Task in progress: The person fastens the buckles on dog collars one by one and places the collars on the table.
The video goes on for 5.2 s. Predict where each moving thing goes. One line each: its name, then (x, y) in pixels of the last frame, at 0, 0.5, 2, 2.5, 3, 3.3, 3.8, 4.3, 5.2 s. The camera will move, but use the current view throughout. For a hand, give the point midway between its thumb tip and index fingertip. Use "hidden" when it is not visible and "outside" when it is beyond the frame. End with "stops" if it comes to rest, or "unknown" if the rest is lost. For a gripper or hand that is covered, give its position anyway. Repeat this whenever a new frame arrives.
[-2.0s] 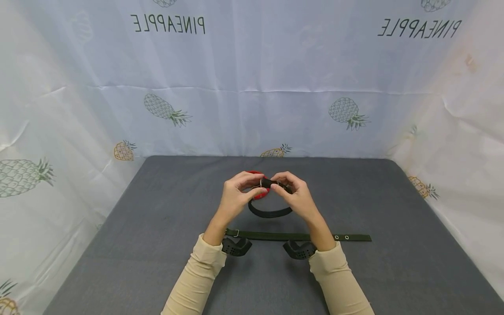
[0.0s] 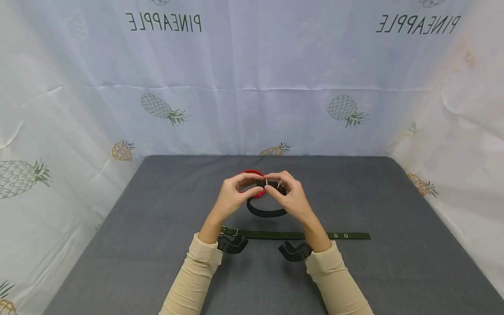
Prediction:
left hand: (263, 186) (261, 187) (246, 174) (253, 177) (263, 183) (263, 184) (262, 186) (262, 188) (266, 189)
right hand: (264, 185) (263, 187) (268, 185) (271, 182) (271, 182) (269, 182) (266, 181) (265, 183) (277, 180)

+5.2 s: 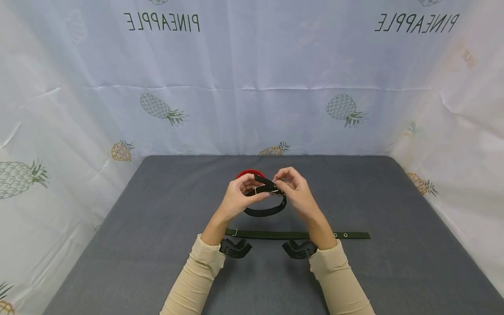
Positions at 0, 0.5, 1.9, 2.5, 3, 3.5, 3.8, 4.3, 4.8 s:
left hand: (265, 189) (267, 187) (267, 191) (265, 191) (265, 192) (264, 190) (264, 192) (261, 186) (257, 182)
right hand: (276, 180) (283, 176) (274, 185) (274, 188) (273, 189) (271, 190) (270, 194) (274, 185) (275, 186)

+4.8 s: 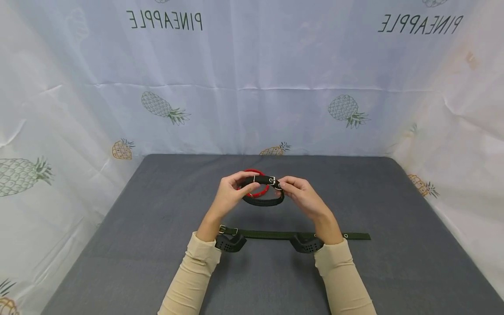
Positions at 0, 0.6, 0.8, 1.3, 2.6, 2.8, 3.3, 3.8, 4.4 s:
black dog collar: (263, 191) (276, 186) (280, 184) (285, 179) (290, 177) (289, 178) (288, 179) stops
left hand: (258, 182) (249, 179) stops
right hand: (276, 186) (288, 184) (291, 181) (294, 178) (295, 183) (294, 184) (291, 190) stops

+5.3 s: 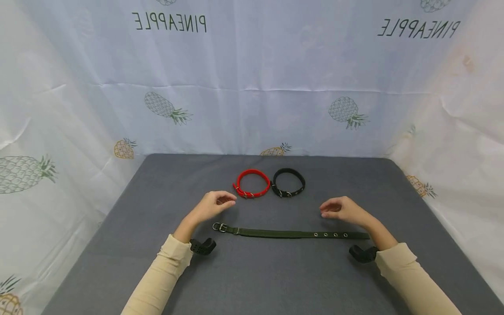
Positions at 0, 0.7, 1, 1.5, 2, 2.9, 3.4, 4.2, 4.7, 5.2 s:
olive green dog collar: (290, 234) (289, 234) (289, 234) (287, 229) (283, 216) (283, 197) (285, 201) (280, 207) (280, 202) (281, 201)
left hand: (234, 204) (228, 230) (227, 235) (226, 229) (222, 216) (223, 191) (234, 187) (253, 182) (262, 176) (268, 182)
right hand: (323, 215) (344, 238) (346, 241) (345, 234) (344, 223) (347, 205) (336, 190) (309, 182) (296, 180) (290, 179)

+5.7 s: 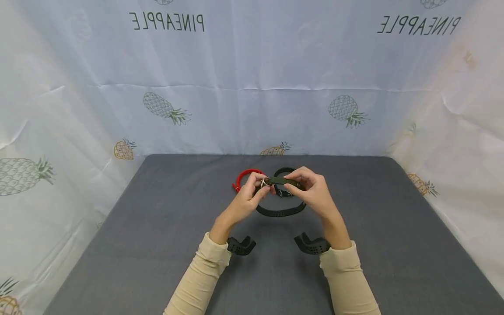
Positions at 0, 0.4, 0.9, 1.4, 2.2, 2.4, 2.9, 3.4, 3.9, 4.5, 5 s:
olive green dog collar: (281, 197) (281, 197) (282, 200) (281, 200) (276, 204) (275, 205) (277, 202) (277, 201) (276, 199) (276, 197) (277, 195)
left hand: (269, 186) (272, 192) (275, 196) (274, 198) (273, 195) (272, 193) (272, 190) (271, 191) (271, 191) (261, 181) (254, 175)
right hand: (286, 185) (288, 188) (288, 191) (286, 192) (272, 194) (268, 195) (273, 191) (274, 189) (272, 190) (275, 186) (278, 184)

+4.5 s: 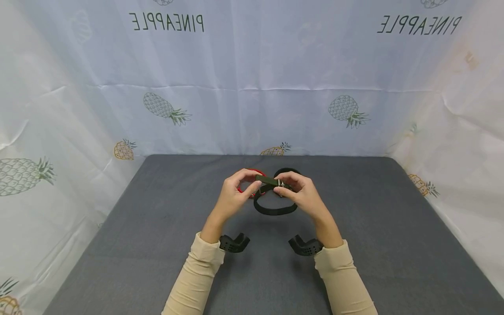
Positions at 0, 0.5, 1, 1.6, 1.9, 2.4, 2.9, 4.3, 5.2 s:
left hand: (261, 182) (253, 175) (256, 177) (273, 186) (274, 189) (274, 188) (272, 190) stops

